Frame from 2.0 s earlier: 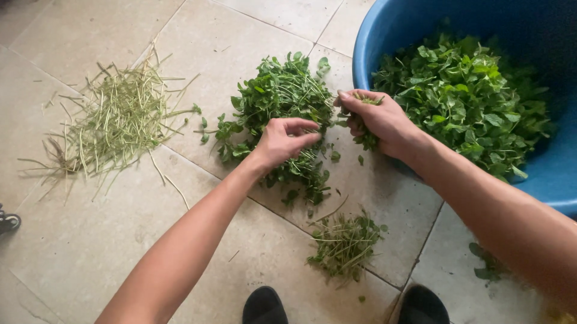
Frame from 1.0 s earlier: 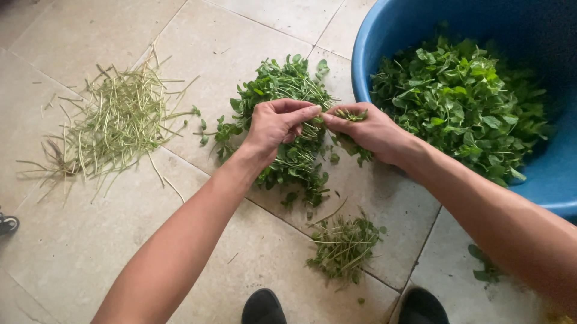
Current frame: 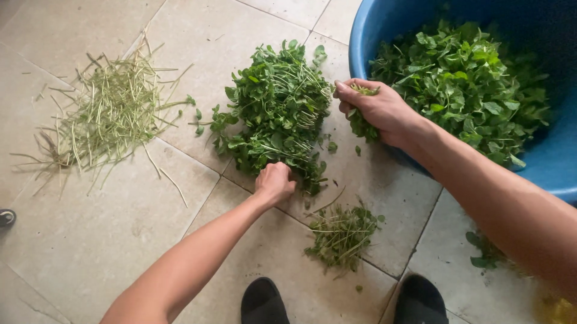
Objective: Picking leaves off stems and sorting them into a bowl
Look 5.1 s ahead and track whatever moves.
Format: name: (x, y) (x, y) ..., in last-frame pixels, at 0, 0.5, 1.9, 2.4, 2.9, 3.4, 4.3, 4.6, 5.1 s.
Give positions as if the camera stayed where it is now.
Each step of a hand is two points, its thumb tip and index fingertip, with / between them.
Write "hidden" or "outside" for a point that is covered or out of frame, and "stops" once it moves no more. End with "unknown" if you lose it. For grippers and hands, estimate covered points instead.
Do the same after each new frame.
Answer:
handful of mint leaves: (362, 112) (358, 121) (343, 115) (354, 110) (338, 114) (345, 123) (356, 86) (335, 97) (350, 91)
small mint sprig: (302, 176) (311, 162) (318, 111) hidden hidden hidden hidden hidden hidden
leafy mint sprig: hidden hidden hidden (290, 150) (305, 115) (301, 101) (286, 59) (295, 68) (305, 71)
left hand: (292, 184)/(290, 184) (298, 165)/(298, 160) (319, 115)/(315, 111) (291, 151)/(290, 149) (282, 116)/(291, 116) (284, 81)/(281, 76) (298, 70)/(271, 30) (301, 71)/(272, 32) (306, 80)/(270, 23)
right hand: (338, 85)/(338, 96) (332, 101)/(327, 111) (316, 92)/(315, 97) (332, 87)/(331, 92) (318, 120)/(316, 116) (318, 106)/(319, 106) (339, 60)/(342, 81) (309, 93)/(306, 102) (334, 67)/(332, 86)

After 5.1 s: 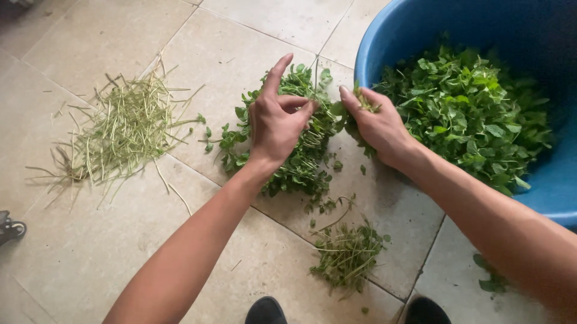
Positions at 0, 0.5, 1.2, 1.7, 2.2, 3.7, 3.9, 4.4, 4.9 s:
handful of mint leaves: (358, 113) (345, 115) (365, 120) (366, 132) (365, 134) (351, 127) (352, 122) (346, 134) (359, 121)
leafy mint sprig: (316, 95) (321, 114) hidden hidden hidden hidden hidden hidden hidden
long-stemmed mint sprig: hidden hidden hidden (300, 176) (292, 145) (315, 143) (303, 157) (298, 124) (287, 105)
left hand: (316, 103)/(283, 52) (311, 119)/(323, 71) (285, 135)/(295, 140) (292, 177)/(293, 180) (272, 151)/(275, 148) (317, 136)/(317, 128) (303, 132)/(303, 125) (284, 97)/(278, 99) (285, 94)/(276, 93)
right hand: (343, 91)/(340, 109) (323, 119)/(331, 121) (337, 114)/(343, 124) (340, 119)/(346, 134) (337, 123)/(344, 136) (317, 123)/(313, 124) (332, 122)/(330, 128) (324, 139)/(316, 136) (336, 112)/(337, 118)

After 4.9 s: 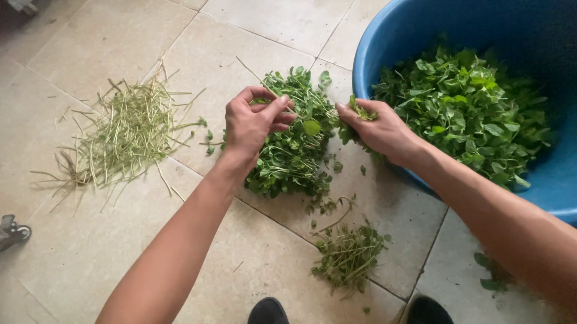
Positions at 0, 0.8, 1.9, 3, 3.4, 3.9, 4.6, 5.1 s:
handful of mint leaves: (358, 121) (355, 114) (359, 132) (354, 126) (348, 127) (347, 142) (353, 128) (357, 132)
long-stemmed mint sprig: (287, 106) (320, 121) hidden hidden hidden hidden hidden hidden
leafy mint sprig: hidden hidden (291, 148) (308, 155) (310, 143) (321, 123) (323, 130) hidden
left hand: (284, 96)/(275, 95) (326, 122)/(318, 119) (273, 153)/(272, 153) (326, 146)/(329, 140) (316, 139)/(320, 135) (315, 121)/(311, 117) (323, 136)/(324, 134) (299, 185)/(304, 187)
right hand: (335, 113)/(336, 119) (333, 105)/(332, 110) (339, 117)/(340, 126) (319, 119)/(324, 110) (327, 133)/(328, 131) (313, 137)/(313, 137) (331, 116)/(328, 121) (337, 115)/(336, 122)

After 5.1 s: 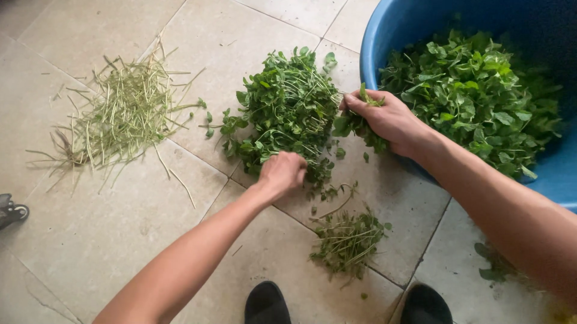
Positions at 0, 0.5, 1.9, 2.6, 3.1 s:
small mint sprig: (308, 166) (310, 145) (333, 102) hidden hidden
leafy mint sprig: hidden hidden hidden (310, 150) (295, 111)
left hand: (300, 171)/(304, 173) (300, 144)/(301, 143) (334, 94)/(330, 91) (303, 151)/(311, 150) (297, 97)/(298, 93)
right hand: (342, 98)/(340, 106) (333, 111)/(339, 115) (334, 102)/(334, 106) (349, 96)/(347, 98) (346, 106)/(340, 110)

